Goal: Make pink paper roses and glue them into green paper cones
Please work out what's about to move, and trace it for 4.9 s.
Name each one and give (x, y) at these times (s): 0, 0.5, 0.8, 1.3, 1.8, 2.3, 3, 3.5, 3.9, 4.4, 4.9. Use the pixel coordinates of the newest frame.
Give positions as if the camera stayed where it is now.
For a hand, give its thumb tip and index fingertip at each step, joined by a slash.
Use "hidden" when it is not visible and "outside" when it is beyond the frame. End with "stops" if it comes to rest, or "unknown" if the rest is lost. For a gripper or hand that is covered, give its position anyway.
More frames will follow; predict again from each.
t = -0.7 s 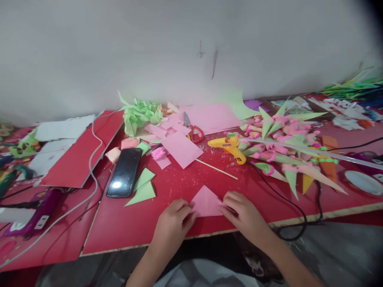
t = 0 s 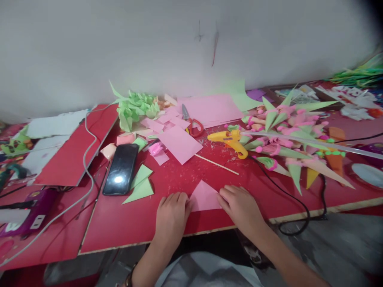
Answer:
pink paper folded into a triangle: (204, 198) (203, 197) (203, 198) (206, 195) (204, 199) (206, 199) (205, 197) (207, 202) (210, 203) (209, 202) (190, 194)
left hand: (189, 200)/(186, 207) (190, 200)/(185, 199) (185, 208)/(194, 196) (182, 209)/(194, 196) (182, 208)/(195, 196) (181, 210)/(192, 193) (196, 206)/(196, 184) (194, 207)/(202, 191) (195, 211)/(202, 200) (195, 209)/(197, 197) (191, 201)/(172, 170)
right hand: (218, 192)/(224, 203) (219, 190)/(223, 201) (219, 190)/(221, 196) (194, 232)/(185, 213) (224, 229)/(217, 211) (249, 220)/(239, 208) (214, 204)/(208, 183) (212, 207)/(202, 185) (211, 206)/(207, 185) (215, 199)/(215, 199) (198, 214)/(191, 197)

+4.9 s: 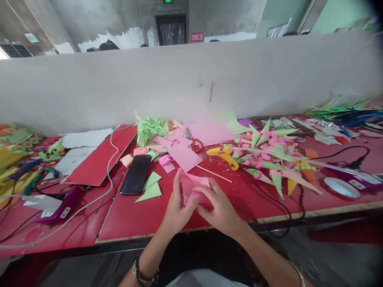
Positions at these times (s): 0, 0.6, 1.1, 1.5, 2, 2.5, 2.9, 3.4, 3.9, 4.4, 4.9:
pink paper folded into a triangle: (193, 187) (187, 169) (183, 154) (182, 155) (186, 160) (189, 162) (190, 167) (192, 169) (189, 172) (187, 173) (186, 173)
left hand: (193, 193)/(180, 169) (175, 171)/(174, 156) (179, 159)/(175, 149) (179, 161)/(179, 159) (184, 165)/(184, 169) (187, 168)/(187, 173) (189, 172)/(189, 177) (191, 176)/(196, 177) (191, 175)/(192, 181) (191, 175)/(194, 176) (188, 172)/(189, 181)
right hand: (198, 203)/(193, 190) (205, 175)/(198, 173) (193, 158)/(197, 159) (189, 162)/(192, 156) (186, 166)/(186, 173) (192, 168)/(192, 171) (192, 170)/(190, 173) (191, 175)/(190, 176) (191, 177)/(189, 177) (196, 166)/(198, 168) (194, 169)/(198, 172)

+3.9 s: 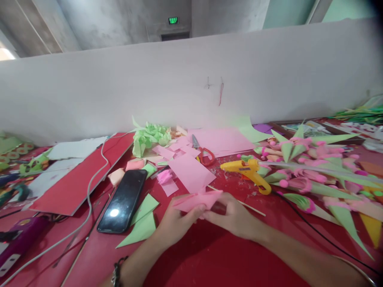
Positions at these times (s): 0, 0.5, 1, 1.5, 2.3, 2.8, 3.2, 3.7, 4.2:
pink paper folded into a triangle: (199, 201) (197, 201) (195, 201) (196, 205) (203, 187) (200, 191) (202, 201) (207, 199) (206, 201)
left hand: (203, 206)/(205, 215) (202, 204)/(206, 206) (198, 199)/(199, 213) (202, 202)/(197, 223) (198, 195)/(193, 212) (200, 199)/(194, 213) (206, 209)/(206, 228) (200, 199)/(193, 220) (198, 197)/(190, 217)
right hand: (203, 211)/(200, 209) (211, 192)/(213, 194) (208, 196)/(214, 201) (204, 202)/(208, 212) (212, 187)/(217, 198) (209, 192)/(214, 202) (204, 203)/(208, 215) (208, 196)/(211, 212) (206, 199)/(214, 215)

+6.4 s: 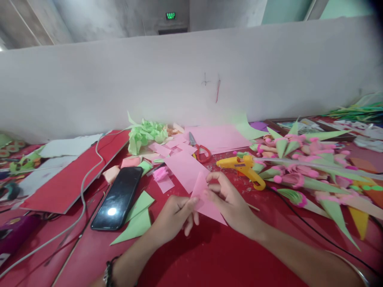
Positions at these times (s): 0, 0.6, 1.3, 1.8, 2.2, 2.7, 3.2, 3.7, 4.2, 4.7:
pink paper folded into a triangle: (204, 199) (201, 204) (202, 190) (203, 190) (202, 194) (200, 189) (200, 192) (199, 190) (197, 189) (200, 185)
left hand: (198, 198)/(197, 226) (191, 193)/(190, 224) (198, 199)/(200, 220) (200, 201)/(197, 227) (204, 204)/(201, 212) (198, 201)/(198, 217) (203, 203)/(206, 219) (202, 200)/(202, 224) (200, 199)/(201, 219) (198, 197)/(209, 209)
right hand: (205, 190)/(206, 184) (204, 202)/(194, 201) (201, 196)/(203, 205) (201, 193)/(212, 196) (204, 190)/(210, 194) (204, 192)/(206, 188) (206, 190)/(210, 199) (202, 191)/(209, 197) (200, 194)/(206, 208) (206, 188)/(213, 203)

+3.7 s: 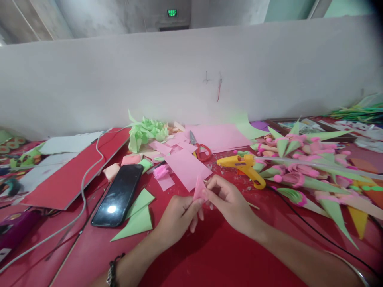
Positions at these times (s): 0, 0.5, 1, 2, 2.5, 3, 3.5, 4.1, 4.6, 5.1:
pink paper folded into a triangle: (199, 188) (198, 188) (200, 183) (197, 184) (160, 177) (170, 182) stops
pink paper sheet: (188, 167) (188, 167) (188, 167) (188, 167) (184, 161) (193, 203) (204, 226) (207, 229) (201, 225) (201, 224)
left hand: (202, 198)/(202, 221) (200, 197)/(201, 216) (199, 195)/(209, 207) (191, 190)/(191, 214) (156, 167)/(162, 187) (150, 182)/(141, 184) (138, 184)/(125, 165) (199, 260)/(204, 209) (194, 258)/(199, 209) (174, 249)/(183, 219)
right hand: (203, 189)/(210, 195) (200, 192)/(207, 206) (207, 186)/(213, 201) (197, 192)/(197, 200) (181, 181)/(180, 182) (221, 202)/(217, 205) (238, 239)/(228, 243) (234, 248)/(224, 250) (218, 237)/(218, 244) (222, 241)/(221, 247)

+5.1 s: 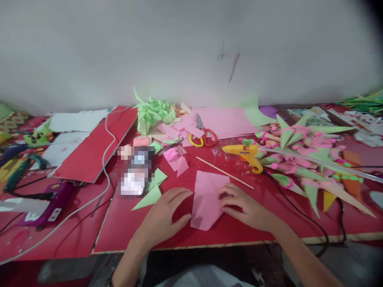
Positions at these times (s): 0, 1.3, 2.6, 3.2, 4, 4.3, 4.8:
pink paper sheet: (208, 199) (214, 191) stops
left hand: (187, 214)/(193, 194) (210, 208)/(207, 184) (209, 212)/(207, 184) (211, 215)/(208, 185) (210, 216)/(212, 192) (211, 216)/(212, 192) (209, 216)/(207, 186)
right hand: (223, 210)/(221, 213) (213, 186)/(217, 191) (211, 184)/(216, 188) stops

